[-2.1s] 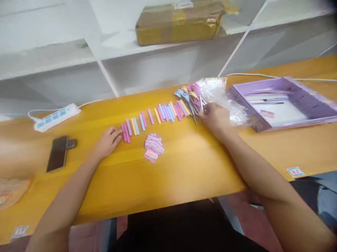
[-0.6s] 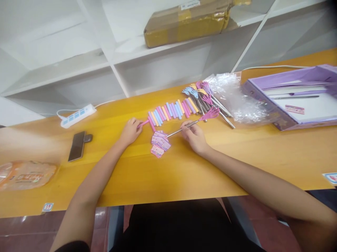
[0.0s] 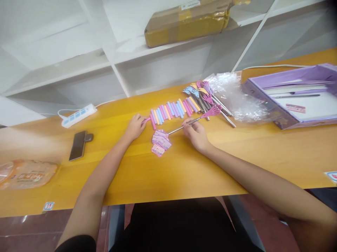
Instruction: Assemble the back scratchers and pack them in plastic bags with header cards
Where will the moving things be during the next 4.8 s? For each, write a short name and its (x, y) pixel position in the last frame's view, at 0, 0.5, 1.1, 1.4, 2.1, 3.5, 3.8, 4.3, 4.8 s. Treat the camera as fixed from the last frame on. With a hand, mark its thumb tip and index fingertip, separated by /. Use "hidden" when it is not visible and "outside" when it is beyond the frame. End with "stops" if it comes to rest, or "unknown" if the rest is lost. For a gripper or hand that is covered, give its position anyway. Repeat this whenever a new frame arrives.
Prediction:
telescopic metal back scratcher with pink claw: (194, 121) (194, 122) (194, 121) (181, 132) (180, 136) (167, 134) (166, 136) (163, 140) (160, 148)
pink handle sleeve: (145, 121) (146, 120) (140, 128) (147, 147) (146, 150) (139, 145) (139, 146) (140, 148) (144, 154)
left hand: (146, 121)/(148, 120) (146, 121)/(146, 121) (142, 126)/(141, 128) (150, 146)/(152, 145) (148, 150)/(153, 146) (143, 146)/(146, 143) (144, 147)/(146, 143) (145, 149)/(147, 145) (150, 153)/(151, 150)
right hand: (180, 123)/(184, 125) (179, 125)/(183, 127) (189, 115)/(184, 124) (174, 128)/(172, 138) (172, 134)/(173, 141) (177, 129)/(178, 133) (178, 130)/(179, 134) (174, 142)/(180, 139) (172, 146)/(175, 146)

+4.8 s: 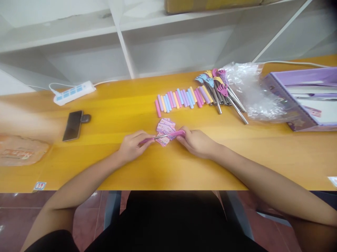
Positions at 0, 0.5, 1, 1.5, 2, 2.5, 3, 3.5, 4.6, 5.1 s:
telescopic metal back scratcher with pink claw: (164, 137) (164, 136) (163, 135) (163, 134) (163, 134) (177, 100) (177, 104) (180, 105) (163, 123) (163, 107)
pink handle sleeve: (146, 141) (147, 141) (147, 138) (144, 137) (145, 137) (94, 115) (101, 117) (108, 119) (148, 126) (147, 110)
left hand: (153, 141)/(154, 138) (156, 142)/(156, 139) (152, 139)/(151, 136) (150, 138)/(148, 137) (149, 138)/(146, 139) (101, 114)/(100, 116) unknown
right hand: (177, 137)/(179, 136) (174, 137)/(178, 137) (173, 135)/(173, 135) (175, 133)/(175, 133) (175, 130)/(173, 133) (253, 84)/(255, 91) (247, 89)/(249, 96) (245, 90)/(249, 96) (169, 122)/(169, 124) (172, 105)/(170, 108)

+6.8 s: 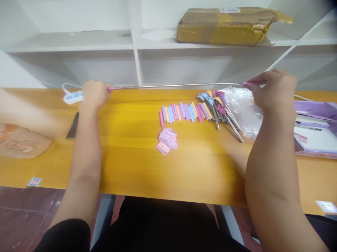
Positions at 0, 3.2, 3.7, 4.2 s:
telescopic metal back scratcher with pink claw: (178, 85) (167, 103) (167, 101) (175, 81)
pink handle sleeve: (103, 89) hidden (147, 103) (114, 86)
right hand: (247, 85)/(247, 81) (179, 103)/(180, 109) (184, 96)/(178, 101) (230, 78)/(221, 82)

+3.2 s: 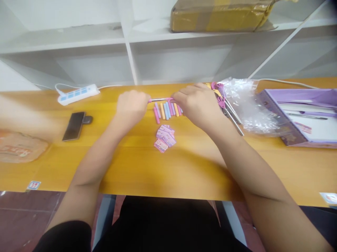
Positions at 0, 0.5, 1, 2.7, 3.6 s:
telescopic metal back scratcher with pink claw: (163, 99) (163, 97) (171, 76) hidden (162, 101)
pink handle sleeve: hidden (143, 101) (107, 84) hidden (143, 105)
right hand: (175, 98)/(177, 104) (180, 91)/(175, 97) (229, 69)/(219, 74) unknown

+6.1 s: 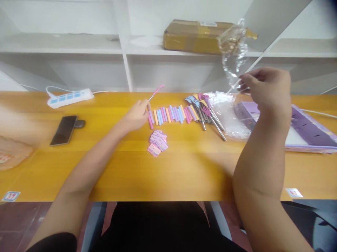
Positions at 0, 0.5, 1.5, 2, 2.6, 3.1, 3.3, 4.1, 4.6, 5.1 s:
telescopic metal back scratcher with pink claw: (151, 99) (164, 95) (213, 71) (201, 94) (189, 103) (182, 106) (177, 107) (154, 90) (138, 89) (127, 85)
pink handle sleeve: (143, 108) (156, 110) (193, 91) (223, 106) (209, 113) (201, 113) (196, 112) (174, 100) (167, 99) (151, 100)
clear plastic bag: (233, 56) (169, 124) (164, 107) (134, 82) (133, 77) (150, 86) (152, 89) (126, 72) (105, 72) (126, 84)
left hand: (146, 112)/(150, 111) (170, 122)/(164, 122) (159, 98)/(151, 105) (125, 64)/(120, 79) (128, 60)/(118, 78) (155, 83)/(142, 90) (163, 95)/(152, 91) (154, 85)/(145, 90) (155, 87)/(147, 91) (170, 105)/(166, 110)
right hand: (245, 81)/(239, 80) (163, 106)/(165, 109) (203, 73)/(199, 82) (202, 100)/(203, 105) (192, 107)/(197, 121) (184, 110)/(175, 100) (179, 111)/(174, 86) (180, 107)/(188, 119) (179, 108)/(185, 118) (167, 115)/(175, 109)

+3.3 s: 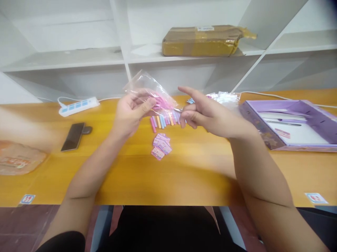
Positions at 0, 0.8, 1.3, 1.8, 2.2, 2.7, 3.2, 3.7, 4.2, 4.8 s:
telescopic metal back scratcher with pink claw: (177, 111) (153, 96) (139, 96) (129, 93) (133, 90) (141, 92) (145, 93) (155, 90) (147, 88) (145, 92)
pink handle sleeve: (196, 115) (174, 104) (166, 104) (152, 106) (150, 103) (155, 107) (157, 108) (160, 106) (160, 106) (157, 111)
clear plastic bag: (151, 96) (127, 82) (108, 84) (128, 93) (136, 91) (137, 86) (139, 85) (151, 84) (141, 81) (137, 75)
left hand: (161, 101)/(152, 97) (152, 92)/(146, 96) (154, 93)/(148, 97) (170, 109)/(166, 114) (165, 103)/(158, 100) (170, 115)/(167, 112) (179, 127)/(169, 118) (172, 131)/(168, 119) (175, 120)/(167, 115) (173, 125)/(167, 128)
right hand: (179, 115)/(173, 90) (179, 111)/(189, 121) (179, 112)/(186, 121) (167, 119)/(175, 112) (175, 126)/(170, 110) (174, 116)/(174, 120) (166, 116)/(169, 114) (164, 115)/(165, 116) (170, 107)/(173, 104) (162, 122)/(173, 128)

